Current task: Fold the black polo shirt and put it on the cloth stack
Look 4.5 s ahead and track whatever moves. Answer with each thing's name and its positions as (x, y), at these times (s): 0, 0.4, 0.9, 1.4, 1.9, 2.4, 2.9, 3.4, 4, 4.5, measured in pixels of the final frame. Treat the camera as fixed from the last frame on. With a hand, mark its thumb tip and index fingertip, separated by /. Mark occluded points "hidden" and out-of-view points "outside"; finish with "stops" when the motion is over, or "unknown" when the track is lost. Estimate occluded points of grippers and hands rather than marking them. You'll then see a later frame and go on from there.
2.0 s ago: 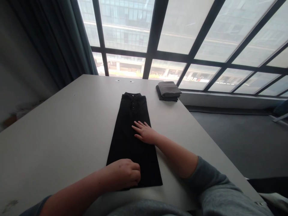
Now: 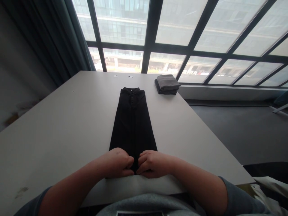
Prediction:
left hand: (130, 174)/(126, 170) (132, 161)/(132, 158) (137, 155)/(141, 154) (139, 155)/(139, 156) (135, 157)/(136, 158) (135, 152)/(135, 152) (127, 101)/(126, 103) (124, 91)/(124, 90) (126, 91)/(124, 90) (127, 94)/(126, 92)
right hand: (141, 176)/(138, 177) (141, 177)/(139, 174) (138, 107)/(139, 109) (139, 98)/(140, 98) (137, 97)/(138, 98) (134, 115)/(133, 108) (134, 113)/(134, 105) (134, 112)/(136, 106) (134, 113)/(137, 106) (134, 113)/(134, 106)

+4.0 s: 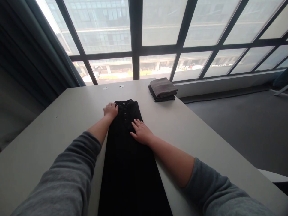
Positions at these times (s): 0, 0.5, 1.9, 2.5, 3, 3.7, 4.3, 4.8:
left hand: (117, 106)/(115, 105) (119, 109)/(118, 106) (123, 113)/(121, 109) (125, 149)/(125, 137) (130, 160)/(129, 145) (138, 178)/(141, 158) (127, 141)/(127, 131) (128, 154)/(130, 142)
right hand: (130, 133)/(132, 122) (130, 133)/(129, 124) (129, 134)/(128, 124) (129, 136)/(126, 132) (128, 130)/(128, 131) (132, 138)/(127, 129) (132, 162)/(128, 146) (137, 202)/(128, 176)

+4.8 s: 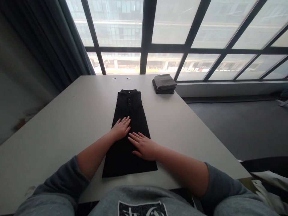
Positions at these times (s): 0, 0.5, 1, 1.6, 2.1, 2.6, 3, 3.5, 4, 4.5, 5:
black polo shirt: (130, 130) (130, 130) (130, 130) (130, 130) (130, 130) (130, 130) (130, 130) (134, 135) (134, 125) stops
left hand: (129, 127)/(131, 120) (126, 151)/(130, 139) (105, 176)/(111, 166) (102, 168)/(111, 165) (102, 168)/(112, 164) (106, 166)/(113, 167) (111, 159)/(114, 159) (115, 168)/(120, 167) (117, 134)/(116, 135) (119, 132)/(118, 129) (132, 138)/(132, 130)
right hand: (133, 153)/(128, 138) (138, 171)/(126, 155) (157, 173)/(148, 167) (157, 163)/(148, 163) (155, 162)/(146, 160) (153, 157)/(143, 153) (151, 159)/(146, 158) (164, 161)/(157, 161) (151, 128)/(150, 128) (152, 130)/(148, 127) (146, 130)/(142, 125)

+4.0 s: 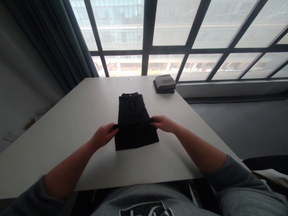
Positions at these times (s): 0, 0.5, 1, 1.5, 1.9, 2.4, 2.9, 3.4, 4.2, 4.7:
black polo shirt: (135, 122) (135, 121) (134, 121) (134, 121) (134, 121) (134, 121) (134, 121) (134, 121) (135, 122) (136, 133)
left hand: (118, 129)/(118, 131) (120, 128)/(119, 126) (132, 134)/(133, 127) (117, 131)/(117, 124) (122, 142)/(124, 141) (117, 132)/(116, 134) (117, 129)/(118, 124) (125, 136)/(124, 126) (121, 148)/(124, 149) (127, 124)/(128, 121)
right hand: (151, 124)/(149, 125) (152, 128)/(148, 125) (146, 127)/(143, 122) (141, 137)/(140, 125) unknown

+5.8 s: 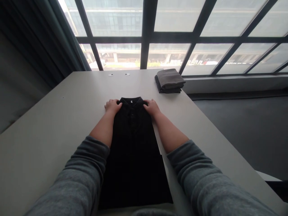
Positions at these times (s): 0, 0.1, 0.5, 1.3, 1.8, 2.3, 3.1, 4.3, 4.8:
black polo shirt: (134, 147) (134, 147) (134, 147) (134, 144) (134, 157) stops
left hand: (122, 104)/(119, 102) (122, 104)/(120, 103) (121, 100)/(119, 99) (123, 102)/(121, 98) (119, 121)/(120, 117) (112, 132)/(120, 130) (119, 113)/(120, 114) (116, 124)/(114, 124) (123, 132)/(125, 130)
right hand: (144, 105)/(143, 101) (143, 106)/(141, 100) (143, 103)/(146, 95) (143, 103)/(142, 97) (151, 119)/(146, 118) (152, 126)/(147, 127) (150, 112)/(148, 113) (155, 125)/(151, 124) (154, 125)/(150, 122)

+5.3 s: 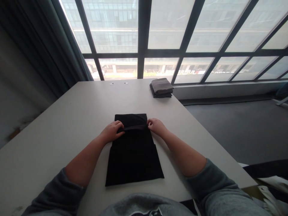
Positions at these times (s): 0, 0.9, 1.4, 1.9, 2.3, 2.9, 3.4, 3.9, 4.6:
left hand: (123, 132)/(123, 130) (128, 126)/(127, 118) (123, 128)/(120, 118) (119, 139)/(118, 128) (118, 137)/(119, 131) (116, 151)/(118, 148) (107, 185)/(114, 176) (104, 174)/(116, 169) (109, 170)/(115, 170)
right hand: (150, 126)/(147, 125) (139, 124)/(141, 115) (142, 126)/(147, 117) (141, 137)/(139, 125) (145, 133)/(141, 128) (149, 153)/(142, 149) (160, 177)/(150, 171) (162, 172)/(149, 167) (159, 167)/(152, 165)

